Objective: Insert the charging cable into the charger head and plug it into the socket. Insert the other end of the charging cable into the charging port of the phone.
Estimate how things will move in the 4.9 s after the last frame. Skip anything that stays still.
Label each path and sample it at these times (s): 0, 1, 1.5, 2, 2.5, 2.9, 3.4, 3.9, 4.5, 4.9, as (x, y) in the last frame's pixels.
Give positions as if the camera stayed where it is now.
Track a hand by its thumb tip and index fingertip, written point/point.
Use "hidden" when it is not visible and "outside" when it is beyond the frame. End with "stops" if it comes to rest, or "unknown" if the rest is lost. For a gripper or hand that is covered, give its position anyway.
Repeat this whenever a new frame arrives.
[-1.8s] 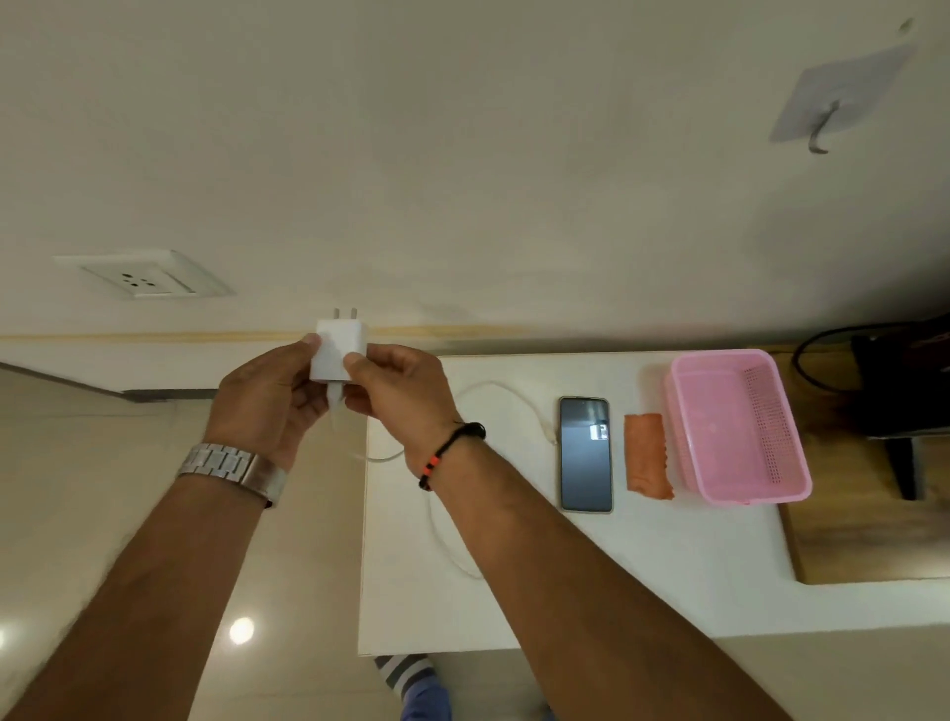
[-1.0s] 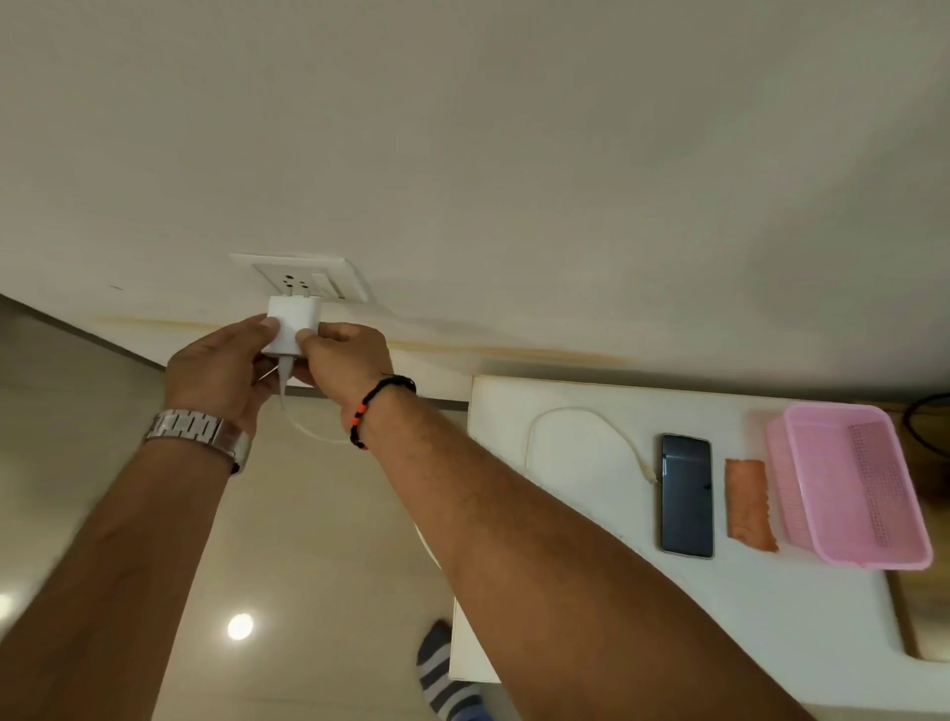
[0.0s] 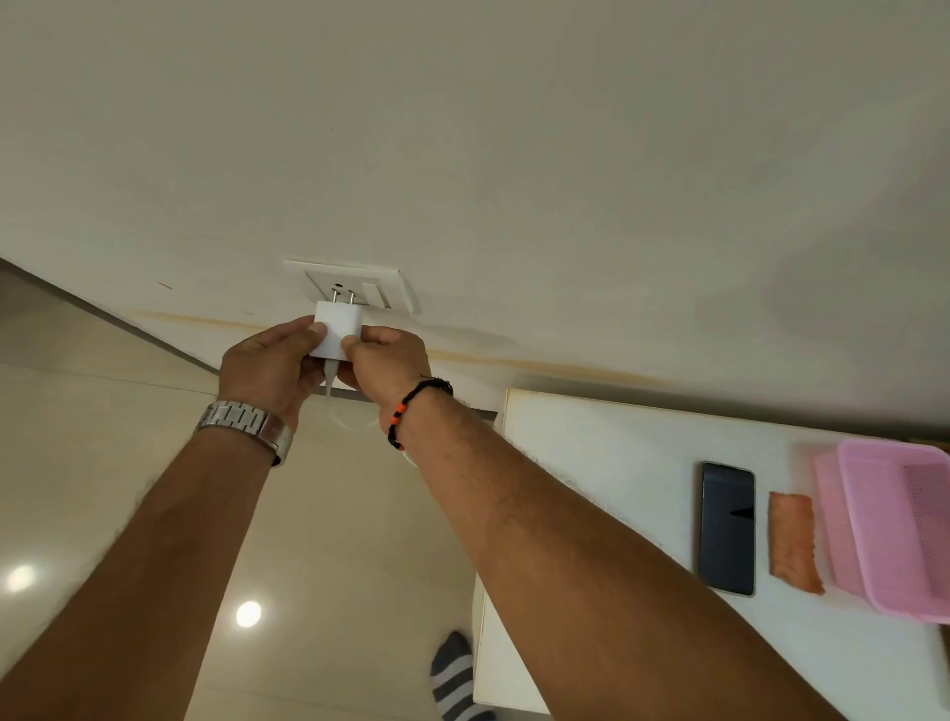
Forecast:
white charging cable: (404, 453) (387, 461) (518, 433) (612, 428) (668, 413) (706, 416) (658, 433) (614, 489) (567, 495) (594, 501)
black smartphone: (727, 528) (727, 528) (727, 528) (727, 528) (727, 528) (727, 528) (727, 528) (727, 528) (727, 528) (681, 488)
left hand: (321, 333)/(316, 325) (302, 358)/(380, 398) (475, 404)/(499, 403) (652, 457)/(673, 452) (706, 528)/(734, 543) (705, 505)/(718, 513) (703, 484)/(720, 485) (671, 579)/(686, 595) (716, 525)/(706, 521) (696, 496)/(683, 499)
right hand: (347, 348)/(342, 339) (389, 348)/(378, 382) (573, 434)/(542, 486) (693, 445)/(644, 471) (738, 440)/(693, 448) (734, 475)/(715, 491) (749, 511)/(712, 547) (768, 509)/(750, 515) (776, 548)/(745, 546) (780, 534)/(751, 537)

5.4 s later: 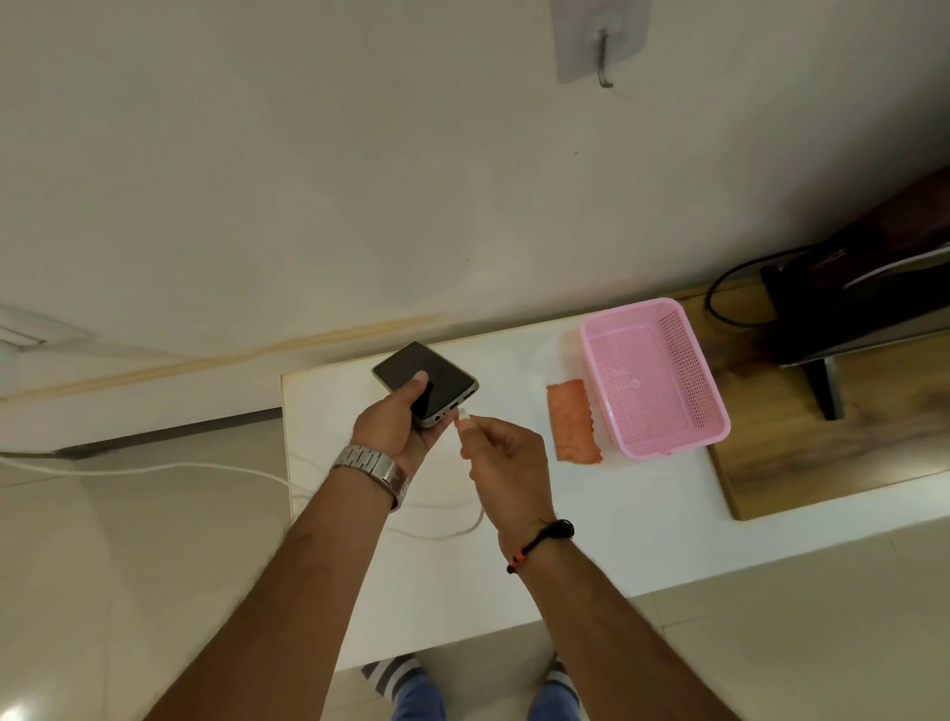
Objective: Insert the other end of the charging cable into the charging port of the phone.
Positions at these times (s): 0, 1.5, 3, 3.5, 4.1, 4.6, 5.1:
white charging cable: (294, 488) (284, 503) (276, 517) (262, 559) (239, 575) (221, 584) (221, 584)
black smartphone: (425, 382) (427, 414) (397, 412) (406, 457) (380, 451) stops
left hand: (429, 379)/(430, 386) (428, 421)/(431, 414) (401, 427)/(400, 421) (410, 475)/(397, 467) (376, 458)/(365, 463) (371, 459)/(351, 454) (360, 450)/(332, 447)
right hand: (464, 420)/(460, 440) (468, 418)/(456, 410) (413, 489)/(406, 503) (433, 469)/(425, 455) (401, 450)/(411, 436) stops

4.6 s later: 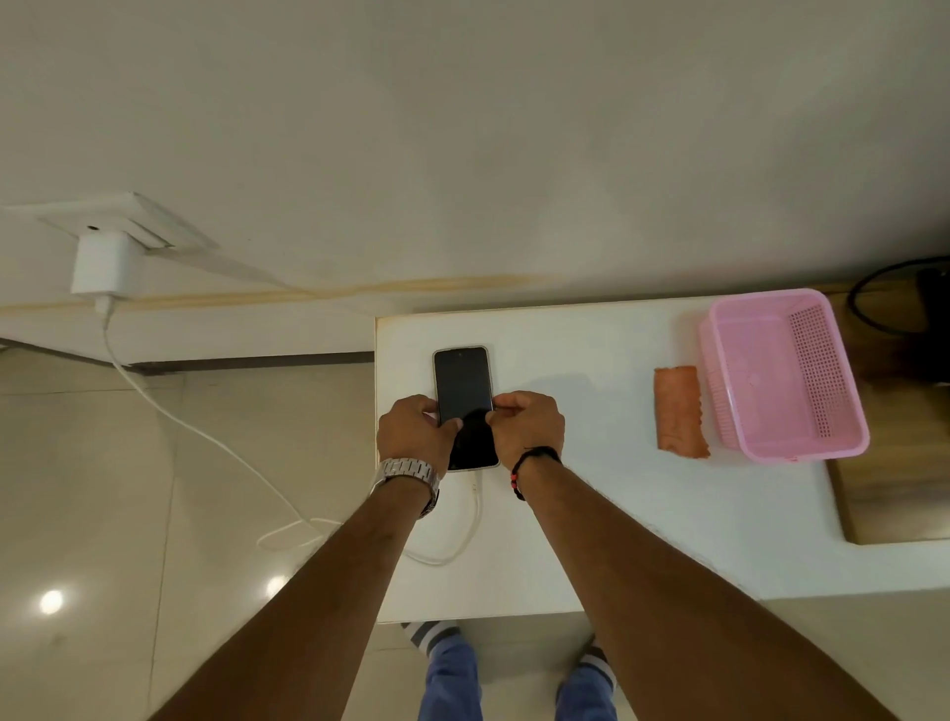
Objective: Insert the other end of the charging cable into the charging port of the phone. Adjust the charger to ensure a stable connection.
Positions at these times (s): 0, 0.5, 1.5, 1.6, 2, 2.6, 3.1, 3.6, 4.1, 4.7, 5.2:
left hand: (460, 417)/(439, 409) (453, 406)/(420, 398) outside/(4, 289) outside/(22, 291) (67, 251)/(110, 279) (59, 245)/(96, 275) (61, 266)/(83, 268) (60, 279)/(90, 278) (73, 295)/(55, 249) (192, 377)/(192, 326) (392, 499)/(403, 469)
right hand: (490, 412)/(496, 400) (490, 410)/(498, 398) (156, 364)/(156, 368) (105, 353)/(109, 364) (102, 337)/(88, 352) (124, 322)/(144, 331) (164, 336)/(153, 243) (160, 349)/(161, 245) (161, 370)/(167, 267) (232, 416)/(238, 339) (421, 504)/(422, 474)

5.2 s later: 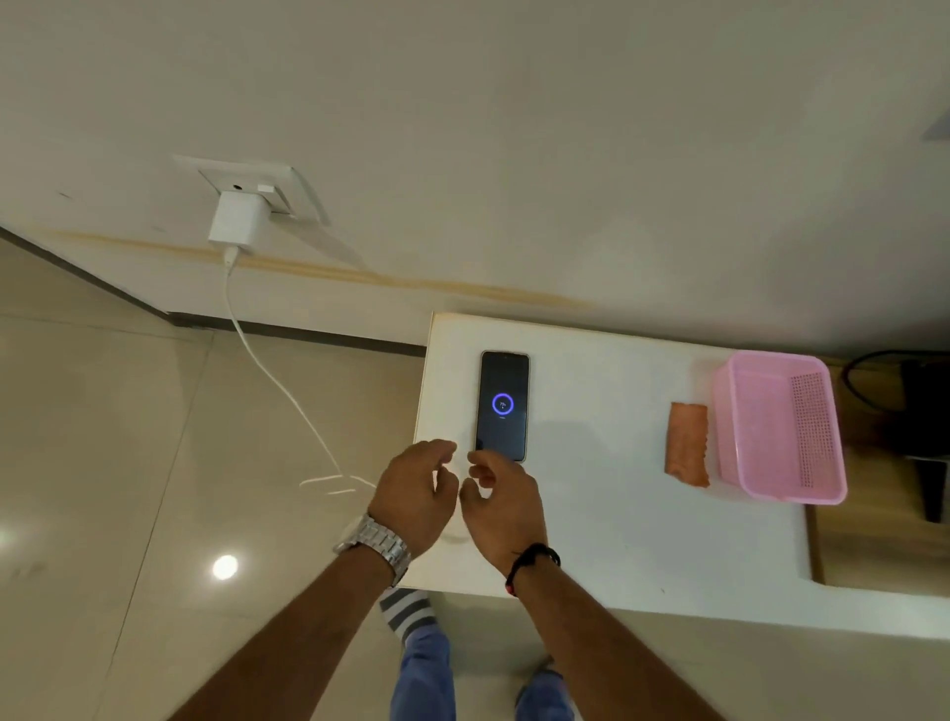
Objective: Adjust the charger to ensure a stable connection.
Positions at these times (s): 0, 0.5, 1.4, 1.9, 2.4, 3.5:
white charging cable: (340, 474) (342, 474) (371, 557) (364, 569) (340, 589) (333, 557)
left hand: (443, 473)/(453, 449) (478, 553)/(465, 536) (494, 596)/(490, 599) (485, 600)/(482, 616) (464, 618)/(463, 626) (487, 606)/(464, 605)
right hand: (466, 483)/(468, 457) (487, 520)/(485, 542) (495, 528)/(493, 531) (494, 524)/(494, 529) (494, 521)/(495, 525) (496, 522)/(505, 519)

